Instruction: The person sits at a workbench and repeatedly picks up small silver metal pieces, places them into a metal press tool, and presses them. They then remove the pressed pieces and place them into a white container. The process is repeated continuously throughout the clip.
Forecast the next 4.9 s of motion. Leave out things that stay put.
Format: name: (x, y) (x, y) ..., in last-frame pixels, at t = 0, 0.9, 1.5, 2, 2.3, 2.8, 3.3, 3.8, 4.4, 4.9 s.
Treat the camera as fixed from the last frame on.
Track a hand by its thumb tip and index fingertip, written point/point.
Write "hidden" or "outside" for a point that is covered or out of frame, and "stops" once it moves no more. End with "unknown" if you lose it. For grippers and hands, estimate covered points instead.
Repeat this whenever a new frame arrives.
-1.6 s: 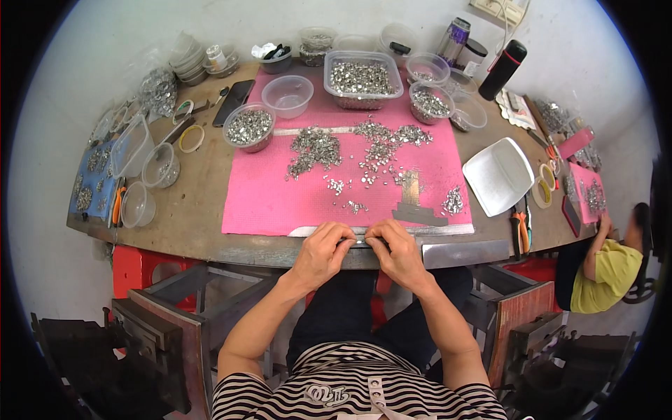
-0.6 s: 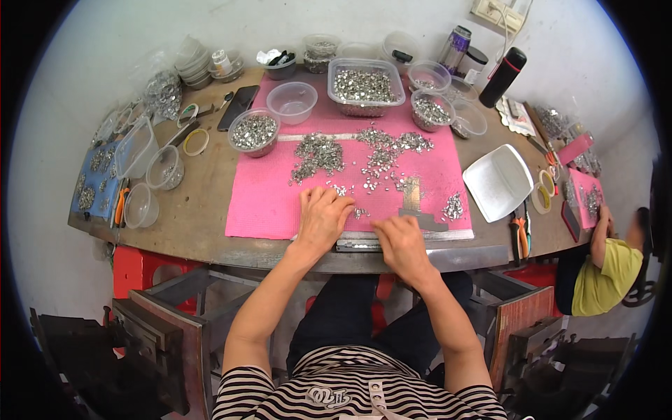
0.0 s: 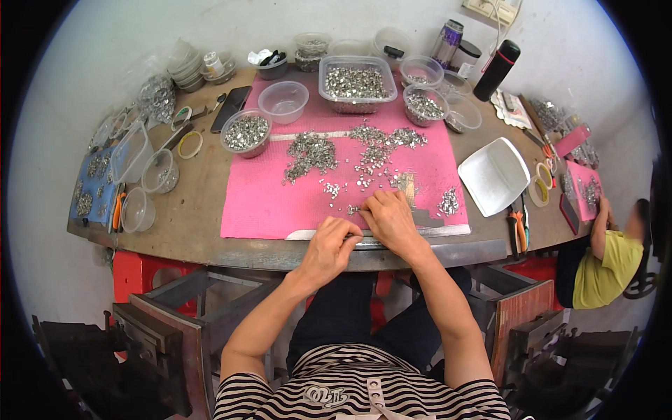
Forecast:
left hand: (357, 238)/(356, 234) (360, 246)/(360, 241) (357, 243)/(357, 239) (358, 249)/(359, 240) (345, 211)/(346, 203) (349, 224)/(347, 221) (359, 243)/(357, 238) (363, 245)/(363, 240) (350, 213)/(346, 207) (340, 219)/(337, 217)
right hand: (363, 211)/(368, 208) (367, 216)/(369, 212) (370, 215)/(372, 214) (369, 215)/(368, 212) (368, 219)/(367, 214) (375, 237)/(378, 234) (372, 242)/(374, 239) (372, 215)/(369, 209) (370, 211)/(372, 206) (380, 223)/(382, 220)

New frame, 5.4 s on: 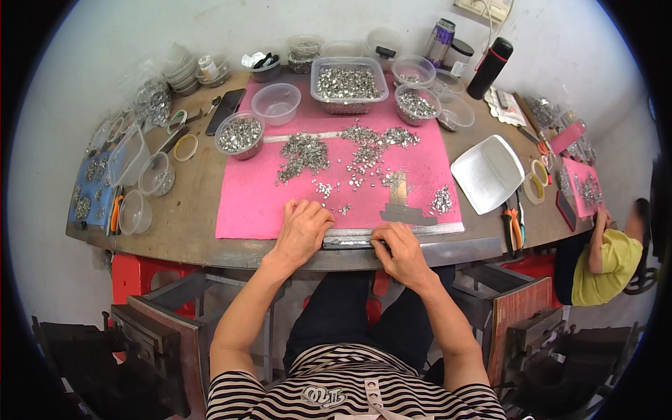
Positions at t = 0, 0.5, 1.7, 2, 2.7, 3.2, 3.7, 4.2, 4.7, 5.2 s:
long hinged metal press jig: (353, 243) (353, 243) (353, 243) (353, 243) (356, 249) (556, 309) (566, 349) (570, 355) (564, 353) (563, 352)
left hand: (329, 223)/(329, 221) (354, 237)/(354, 235) (363, 249)/(359, 236) (363, 249)/(357, 239) (338, 252)/(328, 230) (468, 271)/(478, 259) (540, 318)/(549, 316) (511, 364)/(538, 330) (513, 366)/(541, 333) (516, 365)/(542, 332)
right hand: (376, 243)/(377, 238) (368, 225)/(368, 219) (378, 232)/(381, 228) (379, 241)/(381, 237) (397, 258)/(401, 229) (493, 320)/(513, 304) (506, 349)/(517, 362) outside unknown

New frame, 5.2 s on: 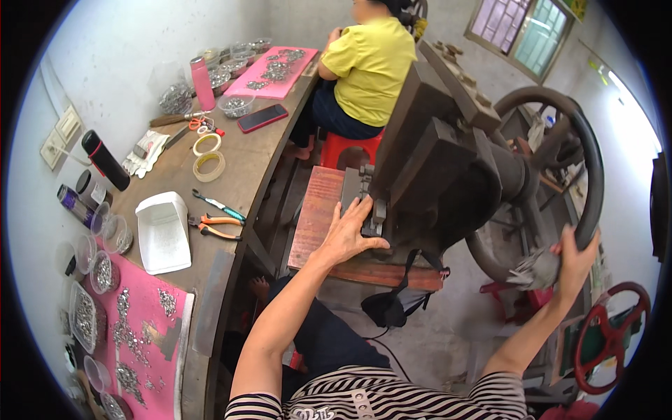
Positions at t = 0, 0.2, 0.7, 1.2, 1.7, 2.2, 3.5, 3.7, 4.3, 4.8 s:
long hinged metal press jig: (373, 217) (373, 217) (368, 220) (369, 212) (303, 258) (198, 364) (188, 392) stops
large dark press handwheel: (527, 181) (528, 180) (526, 179) (531, 183) (504, 202) (504, 202) hidden hidden hidden hidden
left hand: (387, 250)/(367, 200) (386, 250)/(368, 200) (381, 249)/(364, 197) (368, 210)/(372, 185) (305, 263)/(298, 250) (203, 378)/(189, 373) outside/(184, 415) outside/(186, 415) (192, 419)/(203, 414) (192, 385)/(185, 368)
right hand: (569, 226)/(576, 224) (583, 151)/(586, 136) (578, 188)/(588, 180) (584, 152)/(590, 135) (356, 262)/(357, 224) (213, 343)/(195, 342) (198, 389)/(179, 382) (199, 395)/(185, 392) (185, 376)/(182, 371) (172, 354)/(171, 352)

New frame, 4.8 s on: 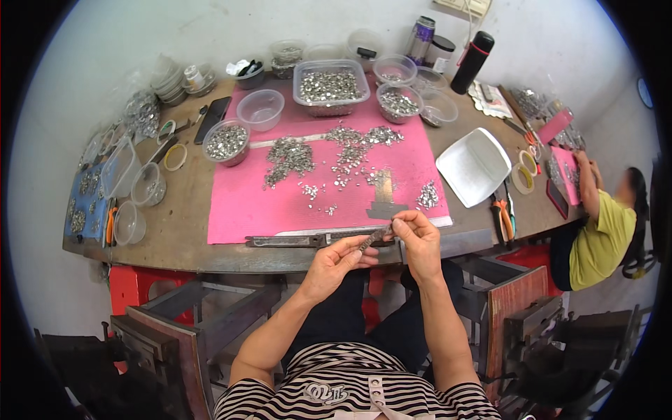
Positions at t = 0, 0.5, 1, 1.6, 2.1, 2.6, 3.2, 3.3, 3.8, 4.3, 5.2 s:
silver linked metal band: (376, 237) (386, 238) (387, 242) (388, 252) (390, 247) (396, 245) (470, 167) stops
left hand: (358, 251)/(369, 235) (360, 248)/(365, 230) (366, 253)/(369, 233) (366, 250)/(370, 248) (364, 247)/(371, 241) (374, 251)/(383, 238) (286, 244)/(283, 238) (273, 241)/(270, 236) (296, 241)/(294, 235) (284, 231)/(283, 231) (300, 235)/(299, 232)
right hand: (394, 223)/(392, 219) (405, 228)/(401, 225) (409, 231)/(405, 228) (408, 243)/(405, 238) (418, 242)/(414, 236) (420, 238)/(417, 234) (479, 179)/(483, 169) (463, 192)/(466, 181) (422, 221)/(421, 214) stops

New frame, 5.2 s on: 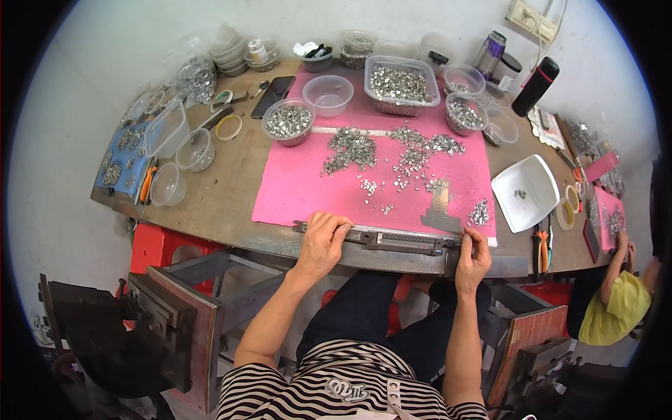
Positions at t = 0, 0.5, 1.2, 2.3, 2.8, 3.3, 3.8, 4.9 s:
left hand: (349, 228)/(348, 226) (351, 227)/(351, 223) (294, 214)/(296, 218) (349, 236)/(349, 232) (351, 234)/(351, 229) (347, 229)/(347, 226) (344, 229)/(339, 224) (227, 217)/(237, 218)

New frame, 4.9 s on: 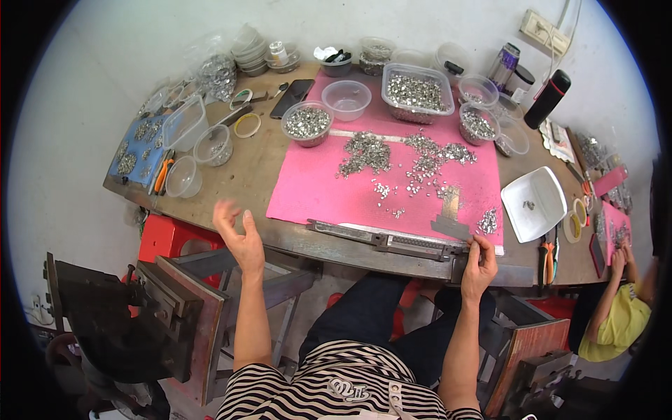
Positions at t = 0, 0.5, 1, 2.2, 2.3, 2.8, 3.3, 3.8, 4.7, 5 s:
left hand: (242, 211)/(251, 213) (300, 220)/(295, 210) (315, 225)/(311, 220) (317, 228)/(315, 222) (317, 228)/(314, 223) (304, 228)/(300, 224) (299, 218)/(294, 219) (301, 215)/(295, 218) (313, 219)/(306, 220) (306, 220)/(305, 218)

